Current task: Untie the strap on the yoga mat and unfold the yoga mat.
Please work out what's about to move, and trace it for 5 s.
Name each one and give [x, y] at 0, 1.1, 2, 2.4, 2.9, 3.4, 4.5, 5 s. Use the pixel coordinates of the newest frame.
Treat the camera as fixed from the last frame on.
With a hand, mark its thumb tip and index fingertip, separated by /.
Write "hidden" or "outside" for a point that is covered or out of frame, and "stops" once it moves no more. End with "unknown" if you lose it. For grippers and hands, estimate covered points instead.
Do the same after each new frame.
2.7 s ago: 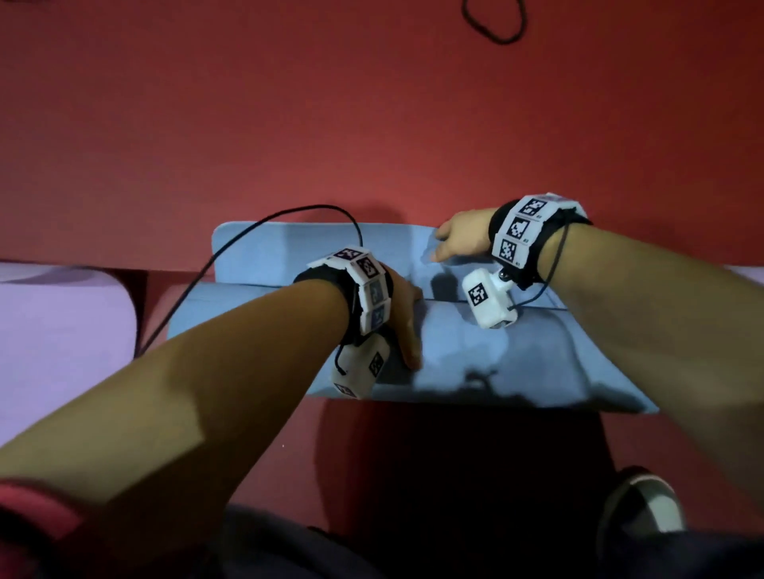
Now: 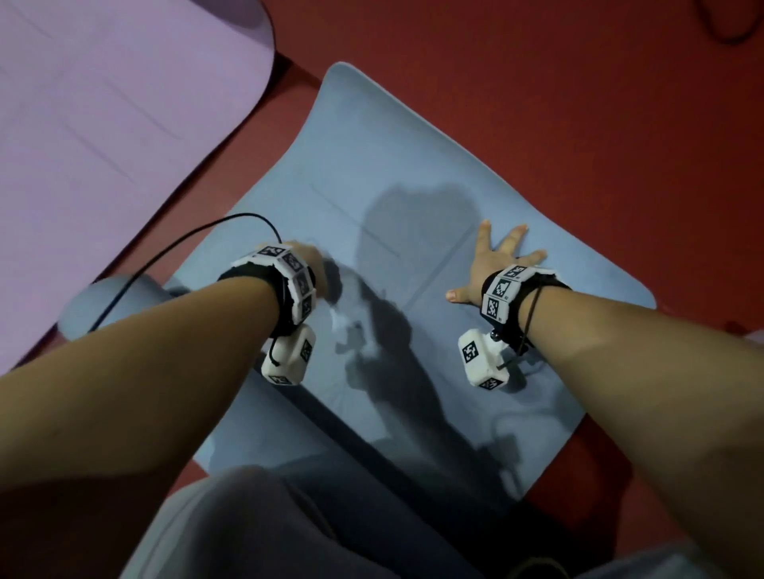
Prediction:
blue yoga mat: [376, 310] [365, 320] [383, 300] [379, 313] [389, 330] [374, 342] [343, 420] [268, 533]
left hand: [326, 299]/[315, 278] [367, 282]/[330, 205] [366, 281]/[328, 205] [369, 280]/[329, 204] [349, 287]/[324, 224] [307, 345]/[307, 341] [283, 522]/[218, 499] outside
right hand: [443, 296]/[487, 221] [375, 175]/[381, 133] [482, 250]/[507, 212] [499, 268]/[533, 236] [430, 347]/[442, 299] [319, 382]/[304, 325] [362, 406]/[345, 346] [222, 562]/[226, 524]

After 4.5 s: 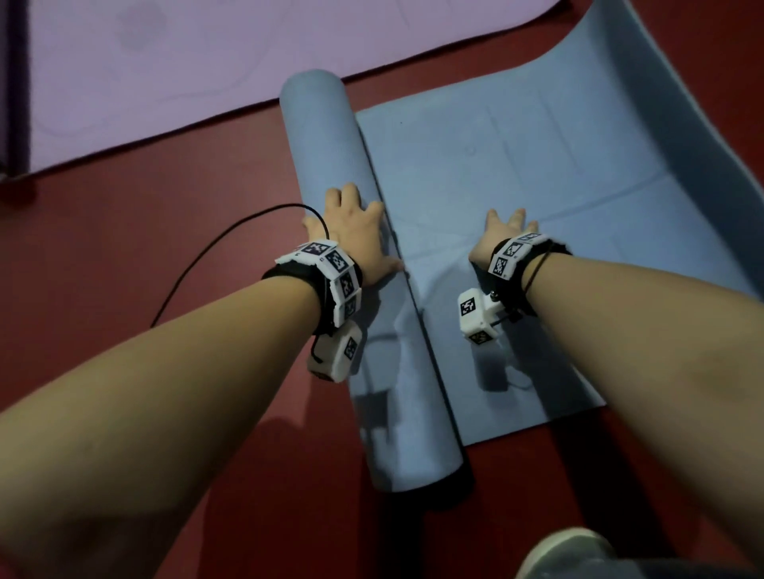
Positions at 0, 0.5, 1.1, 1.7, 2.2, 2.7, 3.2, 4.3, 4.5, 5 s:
blue yoga mat: [477, 245] [392, 268] [330, 296] [327, 295] [309, 299] [281, 296] [243, 299] [190, 294] [187, 295] [133, 329]
left hand: [408, 266]/[372, 225] [269, 298]/[260, 251] [223, 297]/[201, 268] [204, 283]/[201, 258] [187, 306]/[145, 275] [144, 308]/[142, 290] [98, 314]/[55, 258] outside [20, 378]/outside [9, 371]/outside
right hand: [483, 262]/[496, 213] [330, 285]/[338, 273] [237, 281]/[265, 287] [231, 300]/[223, 288] [214, 308]/[205, 298] [185, 321]/[173, 294] [185, 348]/[174, 294] [112, 364]/[135, 339] [107, 359]/[134, 339] [82, 359]/[132, 340]

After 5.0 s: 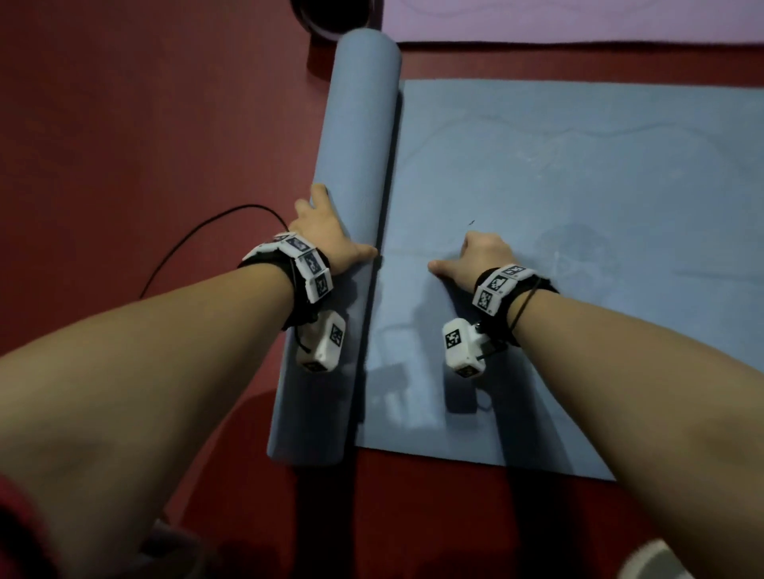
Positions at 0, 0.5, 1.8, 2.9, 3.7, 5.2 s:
blue yoga mat: [507, 257] [421, 251] [375, 261] [346, 260] [327, 238] [145, 245]
left hand: [378, 253]/[323, 201] [303, 244]/[278, 206] [229, 261]/[208, 219] [161, 267]/[132, 198] [179, 273]/[137, 216] [43, 279]/[52, 234]
right hand: [423, 264]/[458, 261] [342, 245]/[343, 244] [259, 232]/[268, 218] [196, 235]/[202, 219] [214, 257]/[217, 221] [116, 246]/[139, 214]

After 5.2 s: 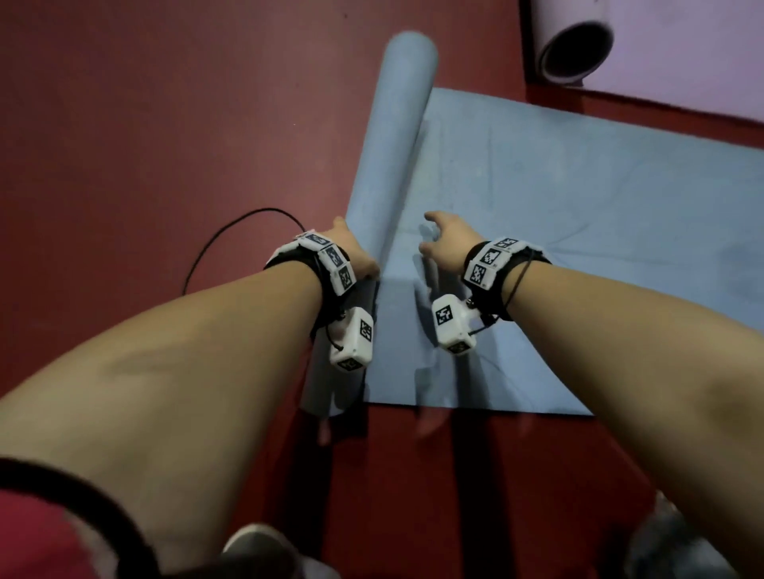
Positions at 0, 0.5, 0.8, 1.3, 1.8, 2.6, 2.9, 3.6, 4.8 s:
blue yoga mat: [543, 245] [466, 239] [446, 238] [425, 242] [408, 239] [419, 232] [411, 222] [404, 221] [401, 210]
left hand: [383, 275]/[340, 230] [336, 263]/[313, 249] [295, 291]/[283, 277] [259, 296]/[234, 314] [254, 303]/[241, 318] [270, 270]/[247, 273] [266, 266]/[257, 268] [300, 207]/[279, 198] [309, 209]/[280, 187]
right hand: [424, 246]/[430, 216] [328, 205]/[341, 209] [277, 215]/[288, 205] [261, 272]/[243, 225] [262, 279]/[250, 242] [287, 254]/[256, 219] [276, 226]/[258, 195] [282, 172]/[272, 139] [273, 125]/[279, 79]

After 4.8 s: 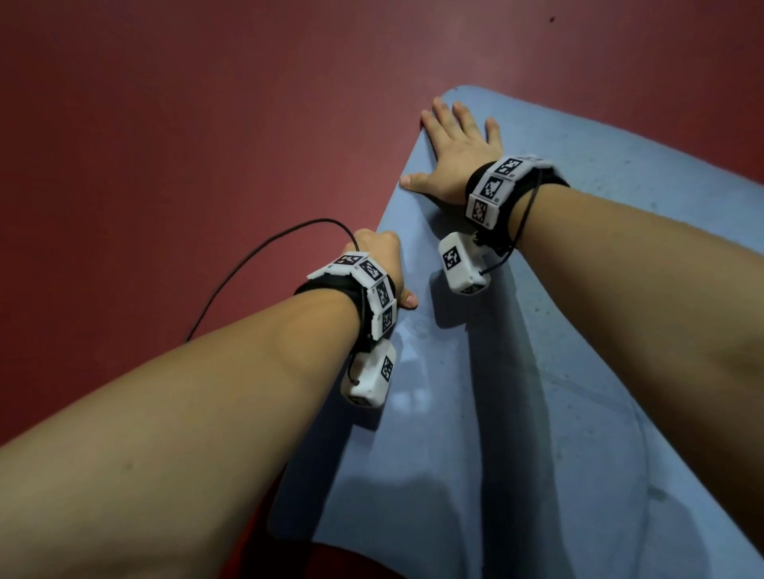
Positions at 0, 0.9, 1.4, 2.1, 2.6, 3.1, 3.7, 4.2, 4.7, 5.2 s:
blue yoga mat: [537, 346] [559, 389] [563, 414] [563, 465] [579, 498] [573, 463] [598, 464] [568, 441] [528, 389] [578, 422]
left hand: [413, 303]/[386, 267] [402, 314]/[368, 286] [299, 407]/[298, 395] [299, 435]/[308, 429] [319, 448]/[327, 467] [303, 424]/[312, 404] [373, 330]/[384, 350] [352, 328]/[361, 345] [344, 328]/[334, 324] [357, 364]/[361, 347]
right hand: [402, 179]/[427, 112] [411, 273]/[412, 223] [374, 370]/[338, 322] [317, 391]/[345, 395] [333, 397]/[350, 385] [398, 313]/[362, 258] [426, 262]/[457, 252] [400, 267]/[422, 218] [362, 285]/[382, 222] [393, 323]/[412, 260]

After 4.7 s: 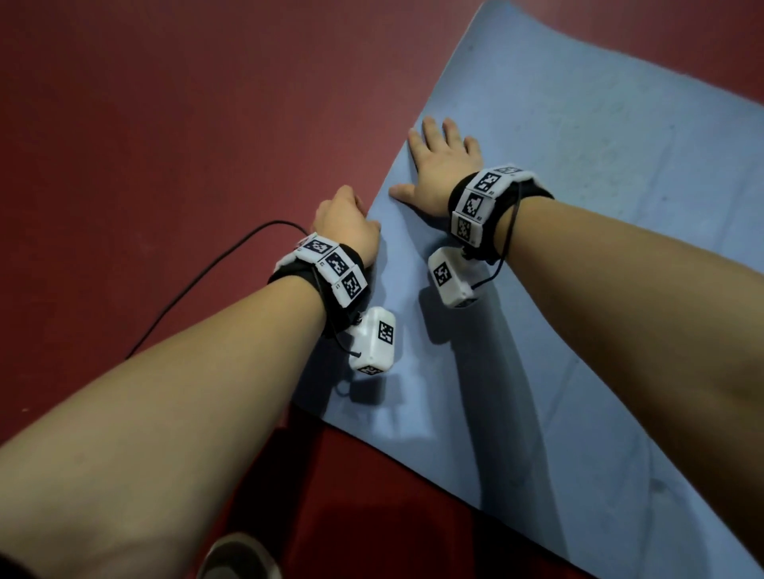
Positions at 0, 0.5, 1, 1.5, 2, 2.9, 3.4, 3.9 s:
blue yoga mat: [549, 286] [602, 295] outside stops
left hand: [373, 220]/[363, 215] [386, 242]/[390, 230] [618, 395]/[624, 355] unknown
right hand: [392, 184]/[415, 129] [423, 207]/[445, 153] outside unknown

